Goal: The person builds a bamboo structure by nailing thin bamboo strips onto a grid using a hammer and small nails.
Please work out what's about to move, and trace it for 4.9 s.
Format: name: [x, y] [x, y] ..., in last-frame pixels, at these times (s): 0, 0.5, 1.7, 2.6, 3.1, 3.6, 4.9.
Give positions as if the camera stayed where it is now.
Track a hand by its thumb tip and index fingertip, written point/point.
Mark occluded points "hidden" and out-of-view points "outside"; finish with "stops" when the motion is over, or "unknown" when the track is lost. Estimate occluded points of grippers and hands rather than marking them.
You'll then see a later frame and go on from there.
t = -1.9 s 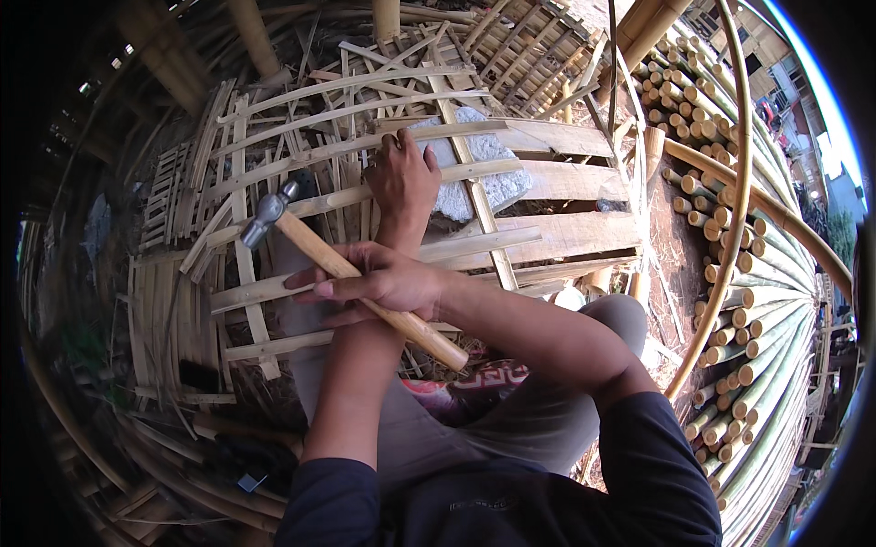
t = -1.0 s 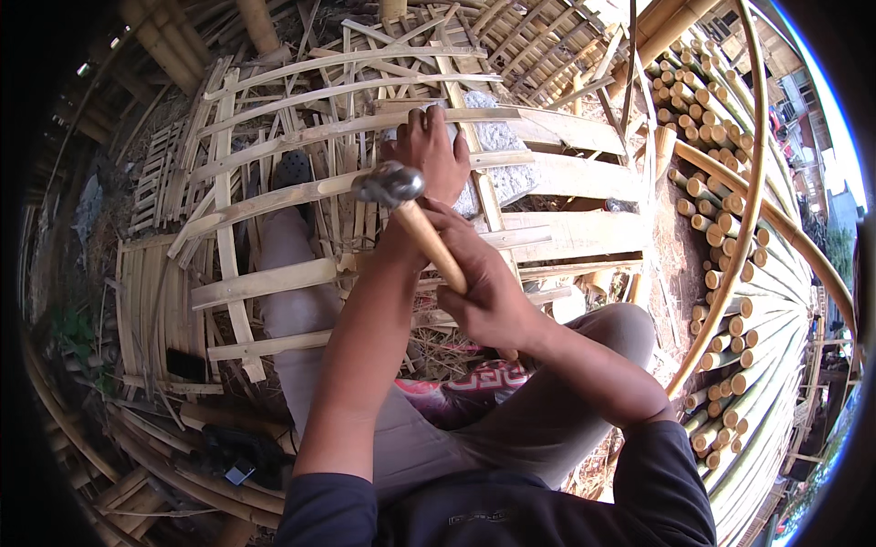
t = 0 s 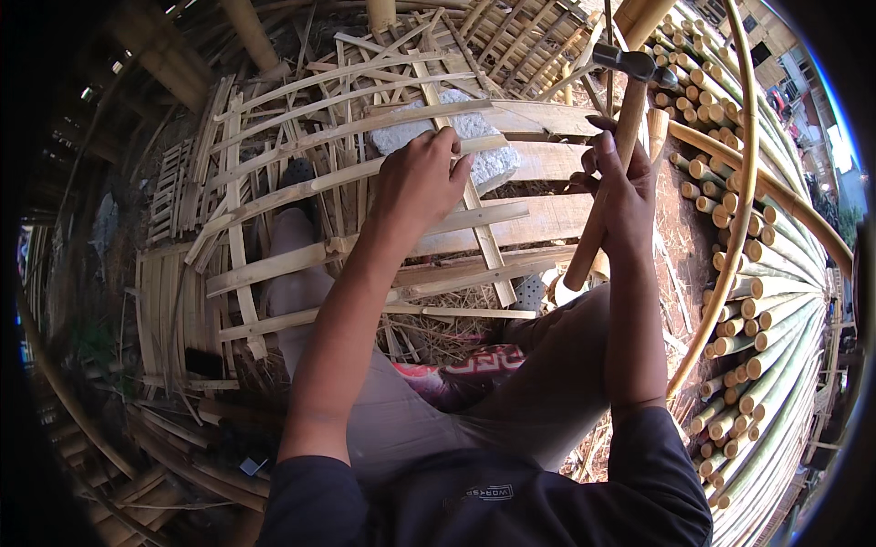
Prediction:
ball-peen hammer with wooden handle: [616, 157] [616, 155] [561, 245] [565, 249] [588, 229] [578, 219] [537, 225]
left hand: [469, 159]/[451, 153] [449, 207]/[425, 231] [445, 202]/[425, 229] [448, 209]/[427, 226] stops
right hand: [599, 135]/[589, 123] [611, 146]/[617, 128] [548, 240]/[554, 242] [547, 247]/[555, 246] [575, 225]/[584, 220] [569, 200]/[580, 203] [619, 179]/[613, 176]

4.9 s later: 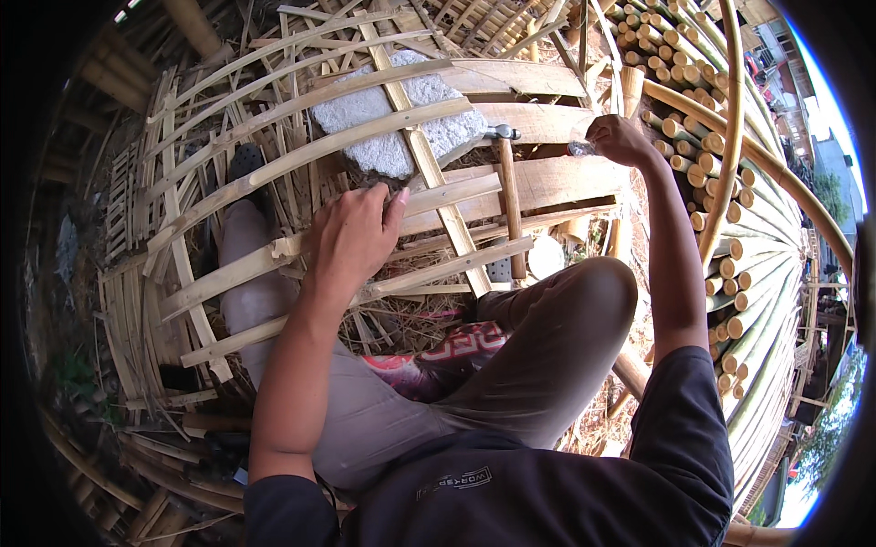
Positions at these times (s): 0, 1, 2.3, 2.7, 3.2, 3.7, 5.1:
small metal nail: hidden hidden [611, 134] [539, 156] [451, 193] [389, 68] [394, 65]
left hand: [403, 193]/[381, 208] [403, 194]/[380, 208] [408, 193]/[384, 210] [445, 201]/[438, 182] [433, 205]/[433, 190] [387, 71]/[385, 67] [398, 66]/[384, 67]
right hand: [596, 141]/[590, 137] [587, 163]/[580, 147] [616, 127]/[618, 135] [582, 164]/[559, 163] [487, 187]/[461, 189] [523, 167]/[479, 168] [537, 179]/[499, 180]

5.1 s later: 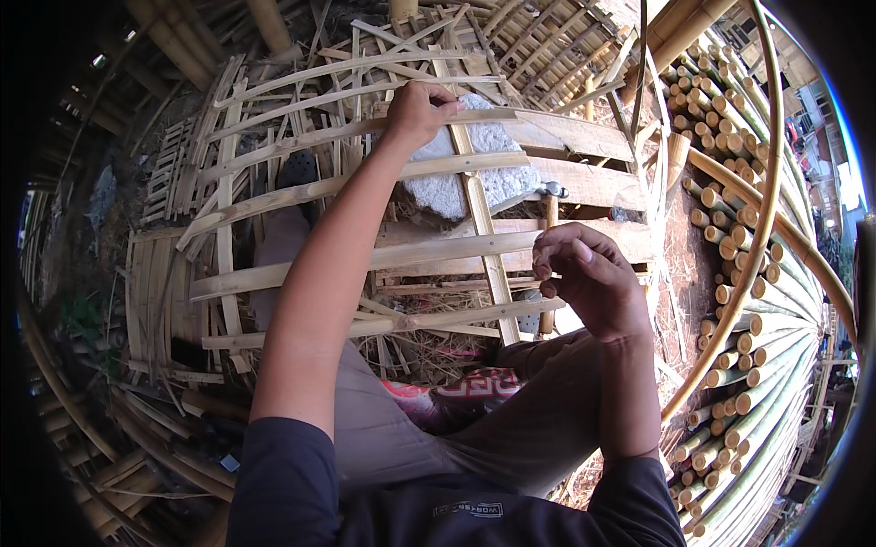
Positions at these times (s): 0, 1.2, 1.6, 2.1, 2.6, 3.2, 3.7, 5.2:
ball-peen hammer with wooden handle: [550, 249] [550, 249] [554, 252] [581, 240] [570, 121] [523, 108] [522, 109] [519, 120]
right hand: [581, 247]/[546, 241] [568, 234]/[575, 230] [548, 245]/[567, 240] [568, 224]/[565, 227] [575, 139]/[577, 135] [528, 119]/[529, 109] [525, 123]/[525, 111] [520, 132]/[520, 117]

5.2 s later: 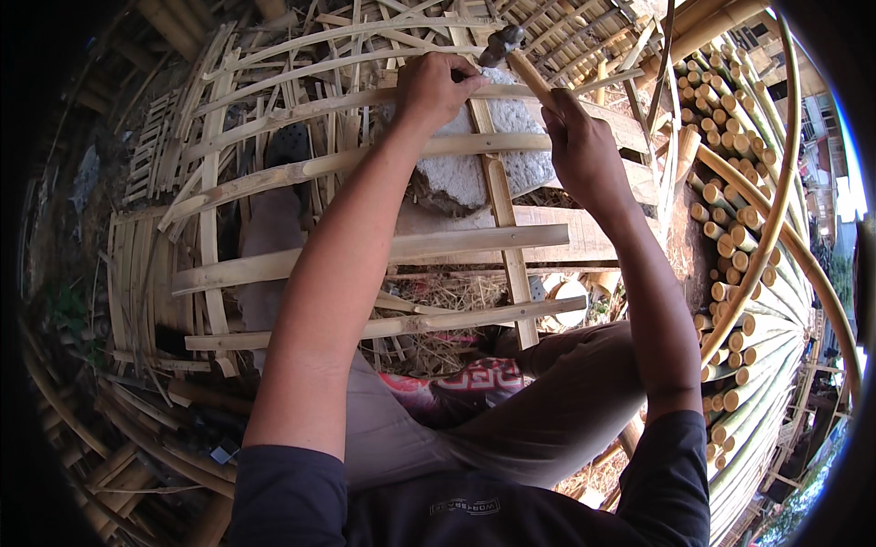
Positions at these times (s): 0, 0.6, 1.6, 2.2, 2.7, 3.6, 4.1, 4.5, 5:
ball-peen hammer with wooden handle: [550, 101] [549, 101] [556, 79] [544, 103] [548, 101] [565, 107] [565, 109] [570, 114] [544, 110]
left hand: [487, 82]/[470, 78] [486, 84]/[468, 80] [486, 86]/[467, 77] [488, 84]/[469, 77] [488, 85]/[471, 78] [485, 85]/[462, 80] [473, 70]/[467, 56] [399, 67]/[377, 84] [403, 74]/[385, 88]
right hand: [549, 114]/[550, 98] [549, 112]/[552, 99] [553, 99]/[558, 80] [544, 110]/[550, 93] [549, 117]/[551, 105] [562, 120]/[567, 103] [565, 123]/[570, 105] [568, 127]/[573, 110] [545, 124]/[543, 111]

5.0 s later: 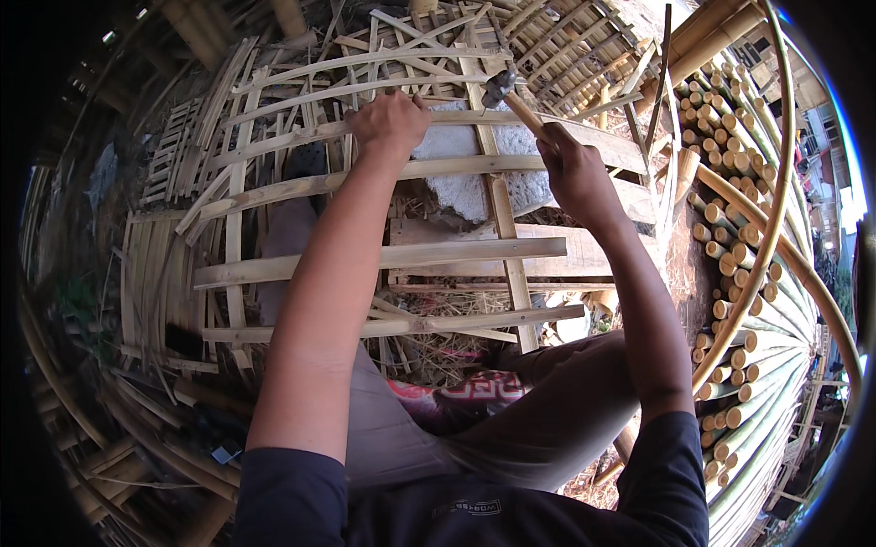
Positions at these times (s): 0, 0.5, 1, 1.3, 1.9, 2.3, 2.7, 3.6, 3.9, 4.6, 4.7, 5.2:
ball-peen hammer with wooden handle: [542, 134] [539, 132] [563, 108] [570, 103] [565, 103] [600, 92] [556, 112] [548, 117] [545, 132] [538, 125] [585, 93] [558, 107]
left hand: [416, 99]/[400, 112] [411, 102]/[402, 111] [409, 107]/[401, 110] [410, 108]/[401, 106] [410, 107]/[402, 109] [411, 107]/[403, 113] [412, 103]/[405, 111] [416, 109]/[409, 103] [415, 100]/[407, 96] [412, 95]/[402, 91] [415, 96]/[407, 97] [413, 101]/[405, 100]
right hand: [543, 147]/[542, 135] [537, 142]/[542, 127] [553, 124]/[556, 111] [557, 116]/[563, 108] [555, 115]/[564, 104] [589, 94]/[596, 88] [554, 117]/[557, 106] [542, 124]/[544, 108] [547, 131]/[551, 115] [539, 128]/[543, 116] [569, 94]/[574, 86] [558, 109]/[560, 97]

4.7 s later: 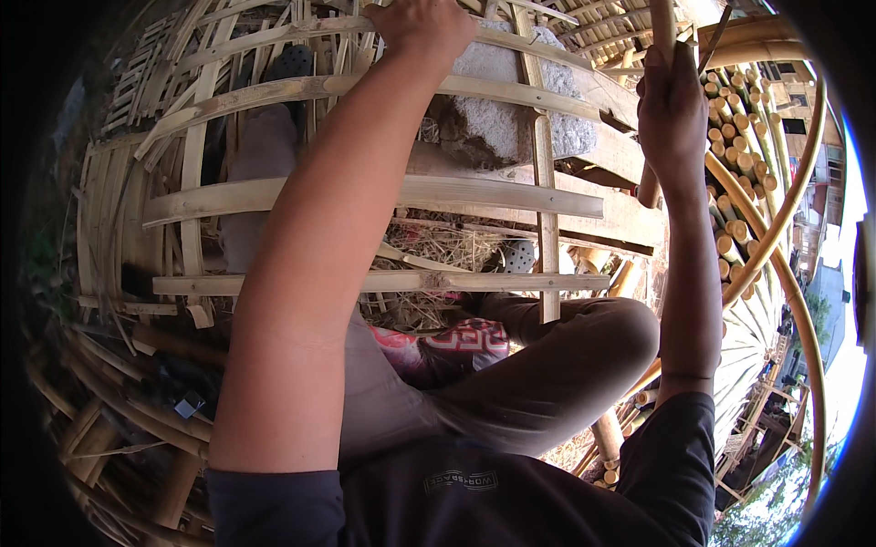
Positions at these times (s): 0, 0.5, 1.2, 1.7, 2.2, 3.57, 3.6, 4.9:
ball-peen hammer with wooden handle: [662, 62] [629, 64] [665, 72] [642, 75] [608, 80] [712, 73] [712, 88] [661, 174]
left hand: [450, 9]/[437, 8] [446, 14]/[433, 12] [449, 20]/[444, 34] [443, 22]/[439, 30] [450, 21]/[444, 40] [448, 23]/[438, 31] [449, 26]/[439, 34] [508, 145]/[470, 82]
right hand: [646, 55]/[651, 49] [631, 66]/[633, 54] [647, 62]/[649, 61] [632, 73]/[638, 71] [609, 86]/[612, 84] [701, 64]/[692, 79] [706, 76]/[693, 90] [673, 140]/[659, 157]

